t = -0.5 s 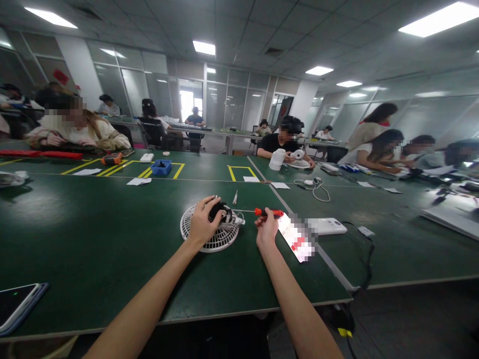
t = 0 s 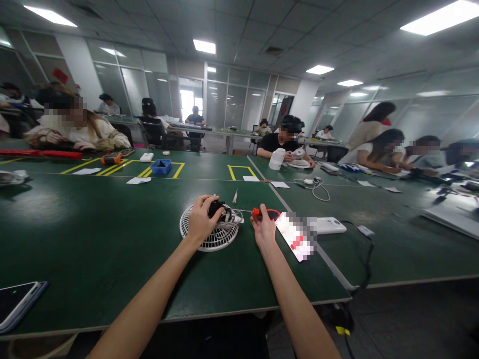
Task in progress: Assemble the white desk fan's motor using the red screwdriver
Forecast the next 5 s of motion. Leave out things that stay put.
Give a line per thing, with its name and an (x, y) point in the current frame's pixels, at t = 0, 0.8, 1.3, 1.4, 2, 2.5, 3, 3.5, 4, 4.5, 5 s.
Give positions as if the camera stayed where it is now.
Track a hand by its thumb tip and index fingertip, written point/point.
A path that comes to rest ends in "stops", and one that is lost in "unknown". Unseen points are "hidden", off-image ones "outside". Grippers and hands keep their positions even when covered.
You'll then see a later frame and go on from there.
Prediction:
left hand: (221, 208)/(218, 198) (219, 207)/(218, 198) (220, 204)/(219, 199) (220, 204)/(218, 199) (222, 205)/(219, 197) (225, 207)/(217, 187) (224, 208)/(219, 195) (223, 208)/(218, 194) (222, 209)/(215, 196) (223, 209)/(214, 195) (223, 209)/(213, 193)

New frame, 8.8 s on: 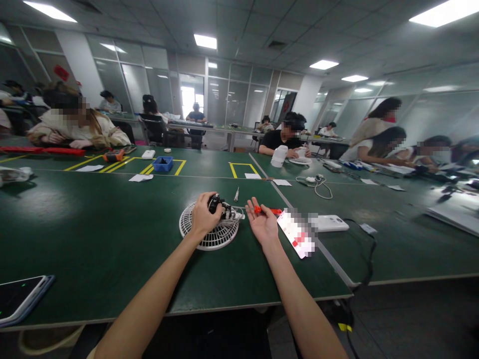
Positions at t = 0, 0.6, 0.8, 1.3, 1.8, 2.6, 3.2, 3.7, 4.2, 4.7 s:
left hand: (219, 204)/(217, 194) (222, 204)/(217, 195) (224, 205)/(217, 194) (225, 207)/(218, 194) (224, 207)/(217, 194) (228, 208)/(219, 192) (228, 208)/(219, 192) stops

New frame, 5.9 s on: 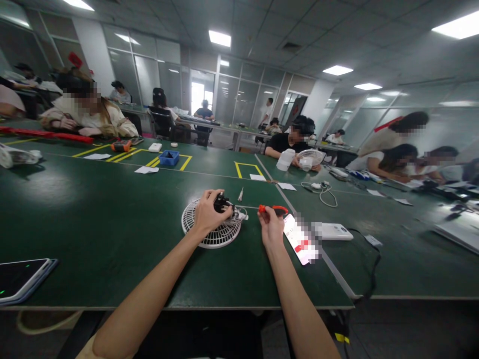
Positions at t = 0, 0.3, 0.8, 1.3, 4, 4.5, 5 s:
white fan grille with black motor: (213, 219) (213, 219) (214, 219) (213, 219) hidden hidden (63, 219)
red screwdriver: (265, 209) (266, 211) (269, 212) (264, 222) (261, 217) stops
right hand: (265, 205)/(272, 209) (265, 202)/(270, 209) (271, 203)/(271, 210) (256, 212)/(260, 213) (251, 221)/(246, 215) stops

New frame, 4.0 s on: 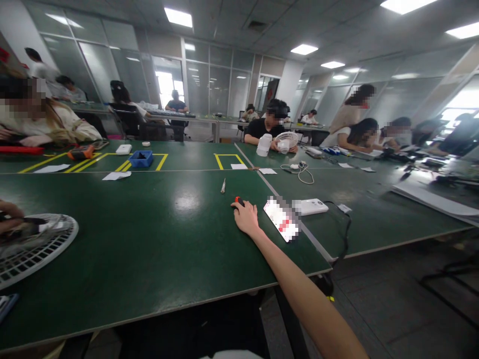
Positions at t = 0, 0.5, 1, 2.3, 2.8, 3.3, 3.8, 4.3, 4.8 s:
white fan grille with black motor: hidden hidden (7, 249) (7, 249) (86, 226) (130, 213) (197, 208) (193, 206) (193, 206)
right hand: (236, 210)/(231, 206) (236, 210)/(231, 206) (237, 209)/(231, 206) (237, 209)/(233, 205) (221, 211)/(217, 202) (201, 225)/(207, 211) (231, 202)/(229, 190) (223, 209)/(213, 202) (220, 213)/(207, 211)

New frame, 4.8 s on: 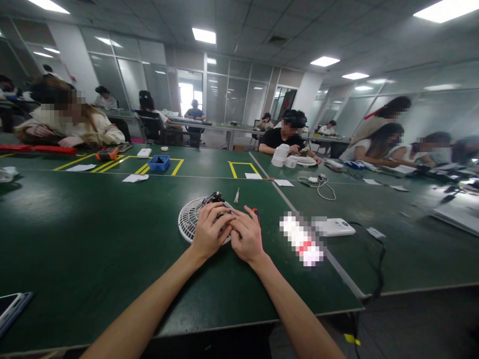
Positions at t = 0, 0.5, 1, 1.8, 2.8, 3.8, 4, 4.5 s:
red screwdriver: (256, 214) (256, 214) (256, 214) (255, 230) (259, 214) stops
left hand: (230, 222)/(234, 217) (227, 219)/(229, 215) stops
right hand: (234, 228)/(221, 224) (230, 230)/(218, 222) (233, 232)/(226, 225) (251, 223)/(258, 213) (265, 203)/(275, 209) (267, 203)/(278, 210) stops

